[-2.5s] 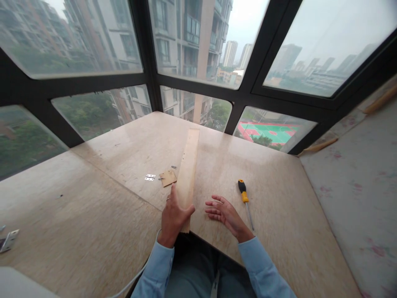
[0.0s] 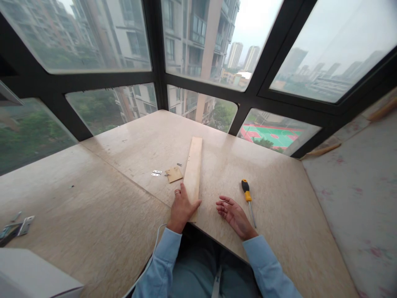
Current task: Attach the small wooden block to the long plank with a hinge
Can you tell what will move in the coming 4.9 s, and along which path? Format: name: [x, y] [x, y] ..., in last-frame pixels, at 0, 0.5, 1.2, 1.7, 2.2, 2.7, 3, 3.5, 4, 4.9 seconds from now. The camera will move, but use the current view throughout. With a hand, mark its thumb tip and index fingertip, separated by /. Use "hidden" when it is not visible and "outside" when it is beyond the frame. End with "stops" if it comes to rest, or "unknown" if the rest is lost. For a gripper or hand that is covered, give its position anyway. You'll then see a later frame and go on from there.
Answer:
long wooden plank: [194, 170] [190, 170] [187, 171] [187, 173] [187, 173] [192, 170] [201, 169] [253, 189] [309, 222] [287, 217]
left hand: [199, 199]/[181, 183] [190, 199]/[179, 189] [177, 197]/[173, 193] [179, 205]/[173, 198] [180, 207]/[173, 197] [184, 208]/[175, 197] [191, 214]/[183, 200] [232, 239]/[223, 218] [257, 259]/[253, 237] [249, 248]/[252, 238]
right hand: [225, 203]/[221, 198] [213, 197]/[213, 195] [188, 167]/[199, 162] [179, 164]/[199, 156] [181, 167]/[199, 156] [186, 163]/[200, 158] [198, 166]/[205, 158] [257, 187]/[257, 176] [311, 218]/[313, 208] [279, 210]/[300, 205]

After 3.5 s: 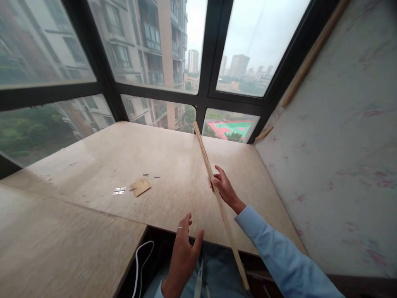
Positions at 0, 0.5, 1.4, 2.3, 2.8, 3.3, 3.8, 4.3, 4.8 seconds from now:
long wooden plank: [212, 180] [258, 194] [247, 195] [246, 195] [248, 198] [245, 196] stops
yellow and black screwdriver: [215, 187] [215, 187] [215, 187] [215, 187] [215, 187] [215, 187] [189, 183] [162, 185] [176, 178]
left hand: [198, 231]/[191, 215] [224, 240]/[220, 223] [217, 234]/[220, 224] [219, 243]/[222, 230] [198, 220]/[200, 210] [184, 198]/[184, 193] [181, 207]/[186, 204] [163, 206]/[162, 203] [168, 202]/[169, 201]
right hand: [212, 178]/[215, 167] [257, 190]/[260, 182] [241, 192]/[254, 183] [239, 191]/[253, 187] [240, 195]/[252, 190] [219, 194]/[221, 187] [188, 181]/[188, 184] [160, 181]/[164, 179] [177, 175]/[176, 174]

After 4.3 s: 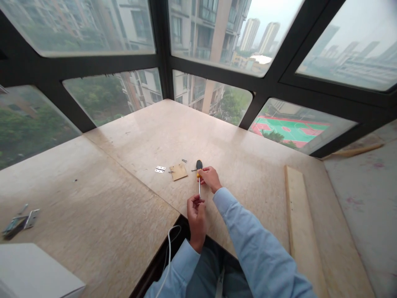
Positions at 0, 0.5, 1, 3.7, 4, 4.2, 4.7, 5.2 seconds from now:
yellow and black screwdriver: [199, 175] [218, 175] [321, 219] [332, 248] stops
small wooden block: [179, 172] [179, 172] [179, 172] [181, 171] [183, 168] [185, 167] [223, 173] [259, 191]
left hand: [201, 202]/[199, 197] [207, 200]/[206, 198] [219, 209]/[215, 204] [190, 176]/[175, 159] [192, 174]/[176, 157] [195, 174]/[179, 155] [221, 174]/[230, 167] [263, 183]/[271, 187]
right hand: [198, 172]/[202, 171] [221, 173]/[219, 172] [316, 214]/[311, 212] [333, 262]/[338, 253] [332, 262]/[338, 255] [333, 261]/[338, 258] [338, 261]/[340, 255] [342, 262]/[344, 255]

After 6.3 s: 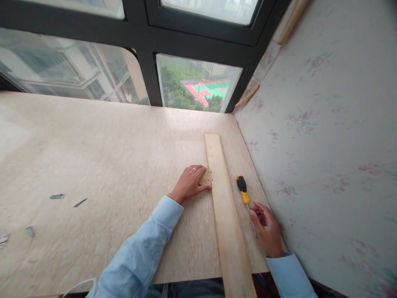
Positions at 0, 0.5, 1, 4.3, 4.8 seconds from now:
small wooden block: [203, 177] [202, 179] [198, 177] [195, 179] [195, 179]
small metal hinge: [4, 241] [4, 241] [4, 241] [9, 244] outside
right hand: [252, 212]/[253, 204] [252, 212]/[253, 205] [253, 213]/[254, 206] outside outside

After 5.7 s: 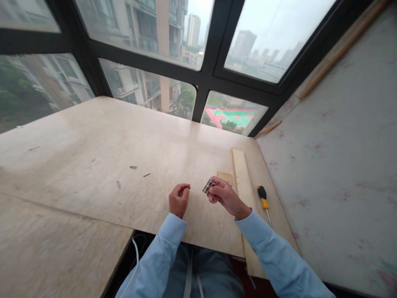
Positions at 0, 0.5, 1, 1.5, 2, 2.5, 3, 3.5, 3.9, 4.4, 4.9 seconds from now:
small metal hinge: [209, 186] [243, 195] [252, 192] [252, 193] [244, 194] [233, 196] [233, 196] [241, 184] [241, 177] stops
left hand: [188, 188]/[190, 187] [245, 200]/[244, 196] [256, 191]/[248, 193] [255, 194]/[250, 195] [247, 199]/[242, 195] [232, 200]/[231, 196] [236, 198]/[230, 196] [242, 183]/[240, 184] [241, 180]/[237, 177] stops
right hand: [209, 191]/[209, 191] [242, 199]/[242, 199] [257, 198]/[254, 195] [256, 194]/[253, 196] [248, 196]/[244, 196] [234, 196]/[231, 199] [238, 198]/[237, 194] [241, 191]/[239, 176] [241, 183]/[240, 169] [240, 182]/[235, 172] [242, 183]/[239, 173]

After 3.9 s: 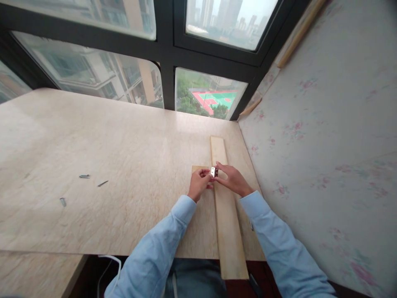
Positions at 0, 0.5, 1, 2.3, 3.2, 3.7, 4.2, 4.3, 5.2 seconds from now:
small wooden block: [198, 171] [198, 171] [198, 171] [204, 172] [207, 174] [207, 175] hidden hidden hidden
left hand: [213, 175]/[210, 172] [213, 173]/[209, 170] [213, 173]/[211, 170] [205, 172]/[203, 164] [211, 180]/[206, 172] [211, 178]/[214, 165] [212, 177]/[216, 164] [213, 177]/[217, 164] [217, 179]/[219, 164]

